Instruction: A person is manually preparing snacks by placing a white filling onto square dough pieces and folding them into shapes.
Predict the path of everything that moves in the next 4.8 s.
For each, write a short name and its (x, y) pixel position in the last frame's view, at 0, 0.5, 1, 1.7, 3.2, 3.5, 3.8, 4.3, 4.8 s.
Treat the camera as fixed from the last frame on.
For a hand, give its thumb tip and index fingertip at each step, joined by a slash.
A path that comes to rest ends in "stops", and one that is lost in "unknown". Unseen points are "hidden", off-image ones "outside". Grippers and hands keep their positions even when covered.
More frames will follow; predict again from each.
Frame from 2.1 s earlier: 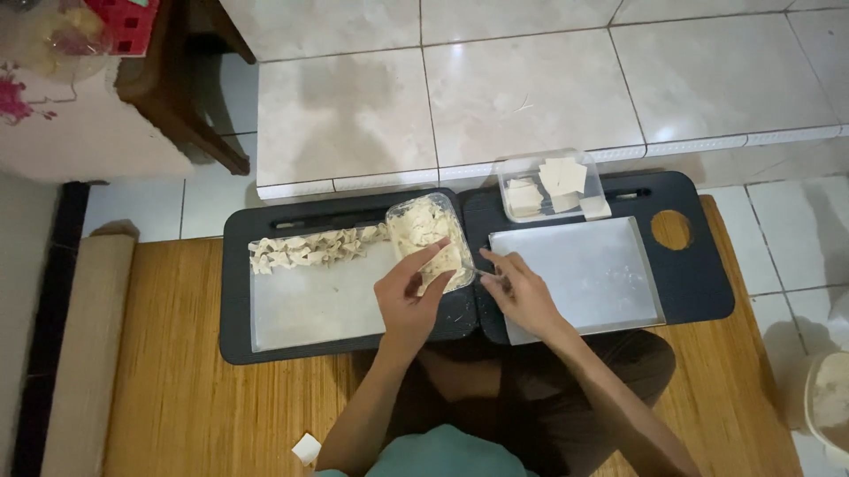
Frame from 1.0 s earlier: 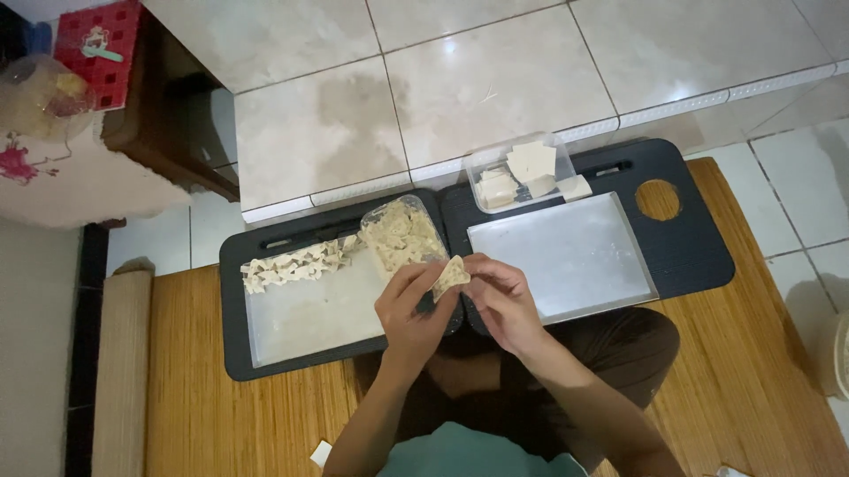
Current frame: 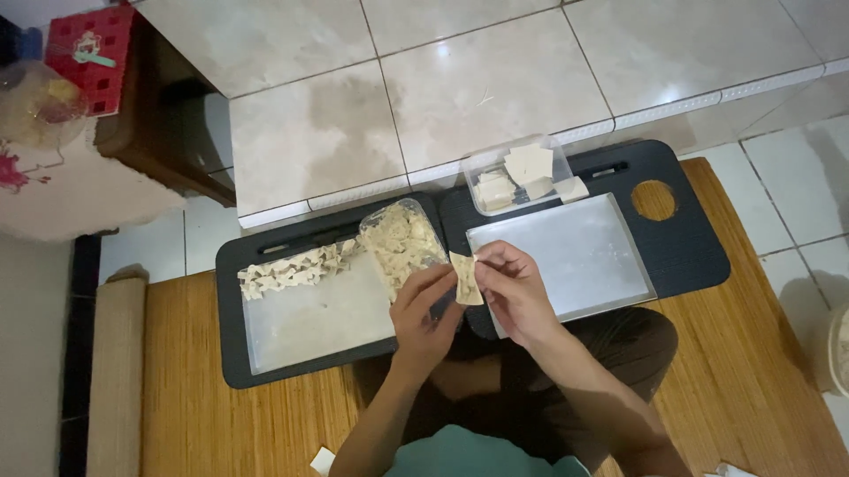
filled dough piece: (466, 278) (472, 291) (476, 297) (458, 286) (474, 292) (467, 296) (455, 292) (417, 290) (387, 302)
left hand: (468, 295)/(456, 270) (475, 301)/(465, 287) (478, 306)/(470, 292) (460, 294)/(449, 285) (471, 296)/(426, 276) (462, 300)/(417, 274) (453, 296)/(410, 280) (417, 298)/(373, 277) (388, 308)/(351, 297)
right hand: (473, 266)/(475, 260) (476, 285)/(497, 275) (479, 295)/(501, 282) (480, 293)/(478, 286) (480, 287)/(484, 294) (473, 293)/(476, 291) (460, 285)/(461, 293) (427, 290)/(430, 287) (395, 300)/(390, 289)

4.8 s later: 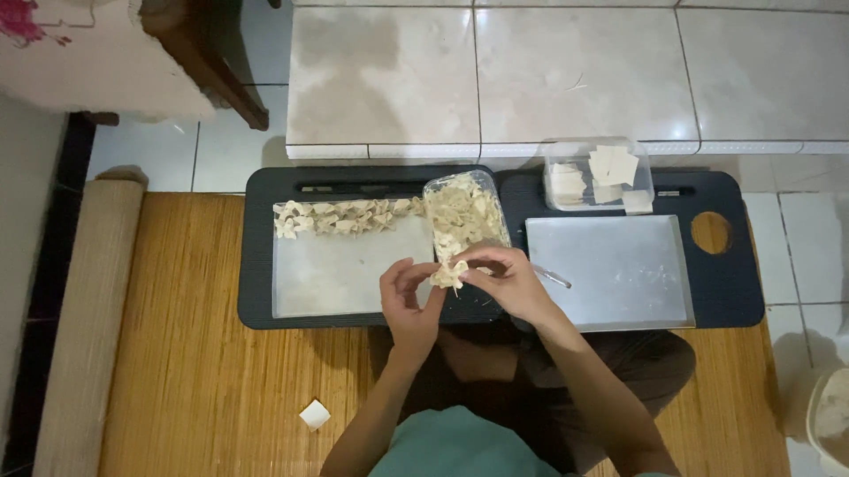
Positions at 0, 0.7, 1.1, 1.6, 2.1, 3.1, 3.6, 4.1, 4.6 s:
filled dough piece: (450, 274) (457, 268) (451, 275) (413, 254) (405, 219) stops
left hand: (447, 280)/(411, 259) (452, 270)/(431, 254) (451, 279)/(418, 255) (399, 271)/(361, 242) (332, 275)/(310, 258) (334, 278)/(318, 261) (336, 279)/(321, 261) (405, 256)/(399, 239) (409, 255)/(396, 234)
right hand: (460, 274)/(457, 261) (466, 273)/(465, 267) (463, 277)/(460, 262) (430, 248)/(419, 245) (415, 215)/(415, 216) (408, 212)/(411, 211) (404, 213)/(408, 211) (423, 210)/(422, 212) (521, 241)/(514, 234)

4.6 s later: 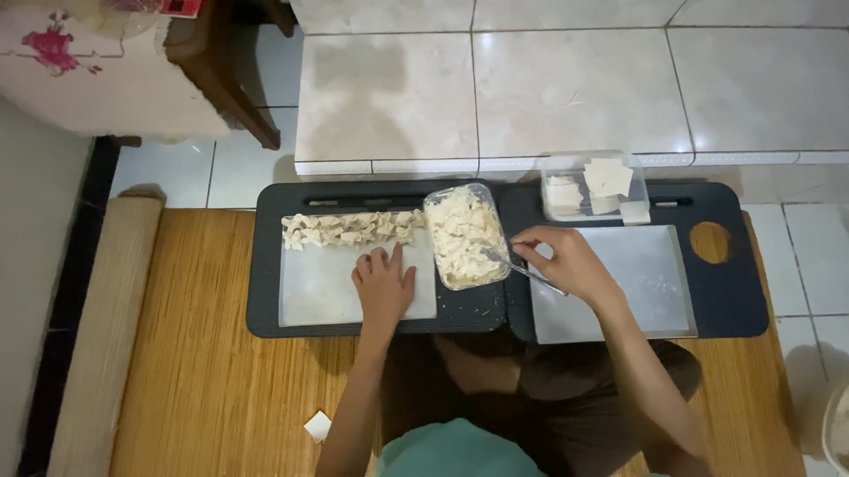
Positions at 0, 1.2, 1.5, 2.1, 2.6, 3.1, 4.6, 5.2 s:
square dough piece: hidden hidden hidden hidden hidden (635, 168) (461, 348) (446, 355)
metal fork: (521, 269) (521, 269) (521, 269) (521, 269) (521, 269) (521, 269) (521, 269) (531, 287)
clear tub of white filling: (467, 236) (467, 236) (467, 236) (467, 234) (469, 236) (482, 237) stops
left hand: (413, 268)/(400, 248) (405, 259)/(400, 234) (376, 277)/(373, 257) (454, 262)/(433, 242) (450, 265)/(431, 237) (452, 256)/(440, 224) (452, 348)/(455, 342) (443, 371)/(442, 328)
right hand: (519, 251)/(512, 245) (602, 246)/(601, 236) (634, 209)/(636, 204) (607, 190)/(624, 172) (603, 183)/(619, 175) (640, 183)/(646, 161) (520, 352)/(515, 336) (537, 327)/(540, 303)

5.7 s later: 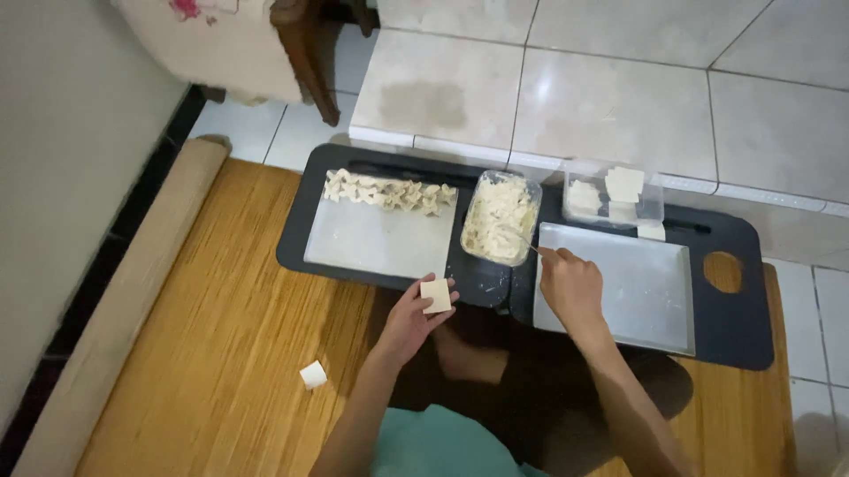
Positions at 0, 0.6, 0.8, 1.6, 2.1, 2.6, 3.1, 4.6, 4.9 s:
square dough piece: (435, 295) (445, 251) (449, 252) (450, 256) (450, 257) (449, 256) (445, 254) (437, 254) (448, 232)
metal fork: (529, 245) (533, 213) (526, 214) (518, 214) (508, 215) (512, 210) (528, 216) (523, 208) (521, 227)
left hand: (433, 300)/(433, 273) (442, 253)/(448, 231) (446, 254)/(454, 233) (448, 257)/(454, 236) (449, 256)/(455, 236) (448, 255)/(455, 236) (441, 253)/(448, 233) (429, 250)/(441, 234) (432, 222)/(450, 211)
right hand: (546, 258)/(539, 252) (556, 221)/(554, 225) (545, 213)/(545, 222) (532, 211)/(531, 213) (522, 209)/(524, 213) (522, 209)/(523, 208) (544, 215)/(544, 214) (530, 208)/(533, 208) (533, 233)/(524, 223)

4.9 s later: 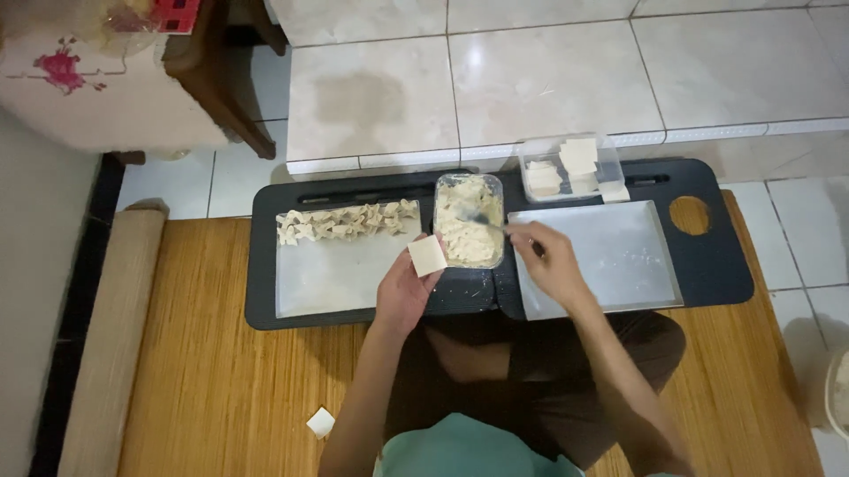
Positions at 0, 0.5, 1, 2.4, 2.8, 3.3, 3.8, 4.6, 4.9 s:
square dough piece: (427, 256) (429, 246) (425, 247) (414, 264) (417, 278) (419, 281) (423, 281) (425, 241) (422, 240)
metal fork: (497, 225) (476, 256) (483, 260) (499, 221) (490, 217) (479, 214) (481, 211) (481, 248) (479, 256)
left hand: (407, 252)/(422, 232) (415, 249)/(424, 224) (412, 252)/(417, 225) (398, 267)/(401, 239) (396, 275)/(406, 251) (403, 280)/(412, 256) (406, 281)/(413, 255) (399, 242)/(409, 216) (408, 246)/(403, 216)
right hand: (513, 236)/(501, 229) (495, 262)/(483, 257) (509, 270)/(496, 269) (526, 231)/(518, 229) (510, 221)/(505, 220) (493, 216)/(494, 216) (494, 218)/(491, 214) (498, 254)/(487, 246) (497, 259)/(485, 261)

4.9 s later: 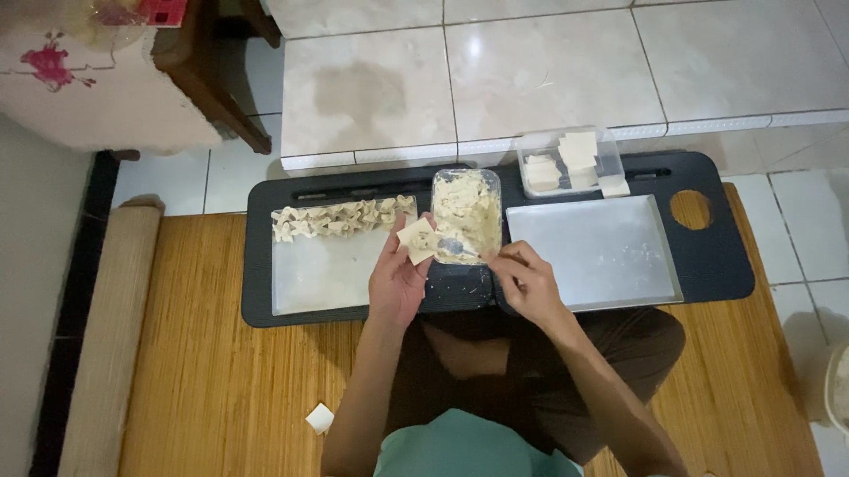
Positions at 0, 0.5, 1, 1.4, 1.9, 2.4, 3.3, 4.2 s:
metal fork: (478, 256) (491, 245) (482, 247) (491, 239) (479, 252) (473, 250) (486, 246) (498, 225)
left hand: (405, 246)/(400, 215) (396, 246)/(387, 215) (401, 254)/(394, 227) (402, 247)/(401, 226) (396, 246)/(391, 225) (400, 251)/(394, 229) (401, 247)/(399, 223) (393, 259)/(398, 231)
right hand: (495, 259)/(484, 261) (517, 255)/(501, 252) (508, 258)/(495, 254) (524, 245)/(507, 244) (505, 261)/(488, 255) (499, 259)/(483, 254) (513, 251)/(500, 247) (512, 239)/(504, 232)

